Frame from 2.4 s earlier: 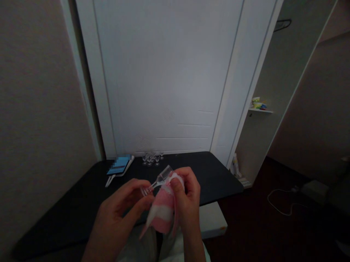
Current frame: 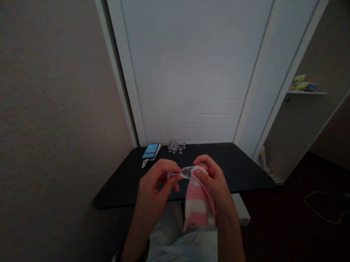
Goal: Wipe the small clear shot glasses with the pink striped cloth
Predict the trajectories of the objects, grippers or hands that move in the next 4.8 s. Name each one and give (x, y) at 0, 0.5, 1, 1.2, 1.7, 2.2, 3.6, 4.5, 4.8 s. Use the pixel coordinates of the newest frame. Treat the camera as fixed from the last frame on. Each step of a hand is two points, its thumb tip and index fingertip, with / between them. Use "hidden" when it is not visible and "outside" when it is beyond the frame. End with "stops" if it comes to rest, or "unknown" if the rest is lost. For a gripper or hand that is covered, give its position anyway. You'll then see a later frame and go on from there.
small clear stemmed shot glass: (184, 172) (185, 174) (182, 171) (175, 169) (168, 168) (172, 178) (170, 173) (171, 173) (161, 165)
pink and white striped cloth: (198, 199) (198, 197) (195, 197) (191, 196) (185, 189) (192, 190) (173, 195) (181, 211) (185, 186)
left hand: (180, 175)/(180, 174) (182, 177)/(182, 176) (180, 170)/(179, 168) (170, 165)/(171, 164) (163, 164)/(163, 161) (172, 170)/(173, 171) (170, 170)/(170, 168) (166, 165)/(167, 164) (155, 162)/(153, 161)
right hand: (194, 171)/(196, 166) (194, 171)/(194, 172) (194, 171)/(195, 173) (188, 173)/(192, 167) (194, 169)/(193, 169) (207, 161)/(207, 159) (196, 166)/(191, 164) (182, 178)/(178, 181) (184, 173)/(181, 177)

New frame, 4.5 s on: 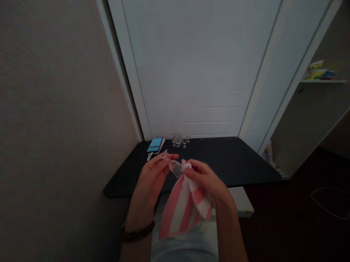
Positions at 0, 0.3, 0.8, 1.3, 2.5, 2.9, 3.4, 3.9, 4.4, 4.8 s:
small clear stemmed shot glass: (174, 165) (164, 158) (178, 162) (181, 168) (179, 159) (181, 157) (180, 157) (177, 160) (173, 159) (168, 157)
pink and white striped cloth: (185, 202) (188, 178) (193, 189) (194, 196) (188, 190) (189, 191) (188, 188) (185, 187) (182, 184) (178, 179)
left hand: (169, 158)/(171, 156) (159, 155)/(157, 153) (174, 158)/(175, 157) (179, 165)/(179, 164) (182, 163)/(178, 158) (181, 159)/(183, 153) (179, 162)/(176, 154) (180, 162)/(175, 154) (178, 161)/(172, 157) (171, 158)/(165, 154)
right hand: (185, 170)/(182, 173) (187, 166)/(185, 169) (187, 166)/(188, 173) (185, 171)/(186, 177) (184, 163)/(191, 177) (187, 160)/(196, 174) (191, 160)/(192, 174) (190, 158)/(190, 163) (186, 159)/(183, 161) (178, 165)/(174, 156)

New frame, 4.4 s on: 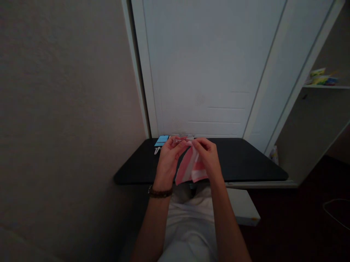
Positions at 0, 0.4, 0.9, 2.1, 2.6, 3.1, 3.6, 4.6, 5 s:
pink and white striped cloth: (190, 164) (187, 159) (195, 169) (199, 167) (200, 168) (203, 171) (202, 172) (194, 169) (197, 166)
right hand: (195, 142)/(191, 145) (187, 146)/(183, 138) (190, 145)/(186, 143) (204, 137)/(192, 140) (199, 143)/(196, 138) (198, 143)/(196, 141) (198, 144)/(191, 145) (194, 145)/(191, 141) (197, 143)/(195, 140)

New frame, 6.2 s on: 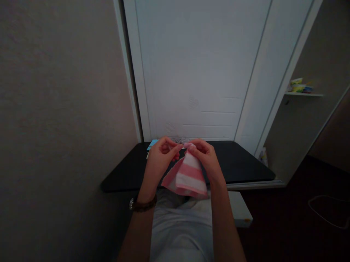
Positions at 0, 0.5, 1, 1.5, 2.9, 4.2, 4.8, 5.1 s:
pink and white striped cloth: (188, 174) (191, 169) (190, 172) (192, 170) stops
left hand: (184, 147)/(177, 148) (184, 152)/(182, 144) (178, 144)/(179, 147) (186, 152)/(182, 136) (182, 147)/(182, 141) (175, 143)/(178, 148) (181, 150)/(180, 144) (181, 151)/(181, 145)
right hand: (191, 148)/(187, 146) (197, 143)/(194, 143) (194, 145)/(189, 142) (196, 144)/(193, 143) (194, 147)/(190, 144) (194, 150)/(189, 146) (194, 149)/(195, 145) (195, 149)/(193, 146)

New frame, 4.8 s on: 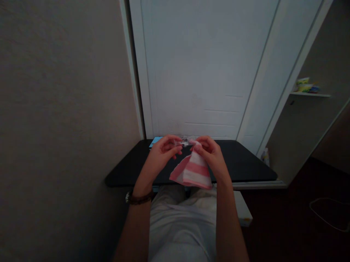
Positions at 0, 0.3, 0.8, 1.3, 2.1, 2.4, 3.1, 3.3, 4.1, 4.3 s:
small clear stemmed shot glass: (185, 143) (186, 143) (186, 146) (189, 145) (188, 150) (187, 148) stops
right hand: (196, 147)/(197, 143) (197, 147)/(195, 144) (195, 148)/(192, 146) (205, 141)/(203, 138) (199, 148)/(196, 147) (199, 146)/(195, 144) (202, 145)/(198, 143) stops

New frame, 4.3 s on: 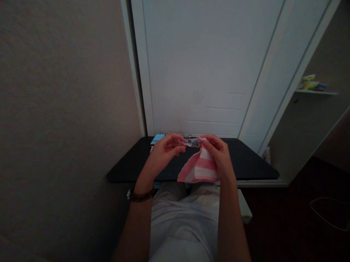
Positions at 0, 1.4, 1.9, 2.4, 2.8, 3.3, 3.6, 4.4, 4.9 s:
left hand: (187, 147)/(185, 142) (187, 145)/(188, 143) (187, 145)/(186, 141) (182, 141)/(180, 138) (185, 144)/(186, 141) (186, 144)/(187, 142) (184, 142)/(183, 140) (186, 145)/(186, 142) (188, 148)/(188, 145)

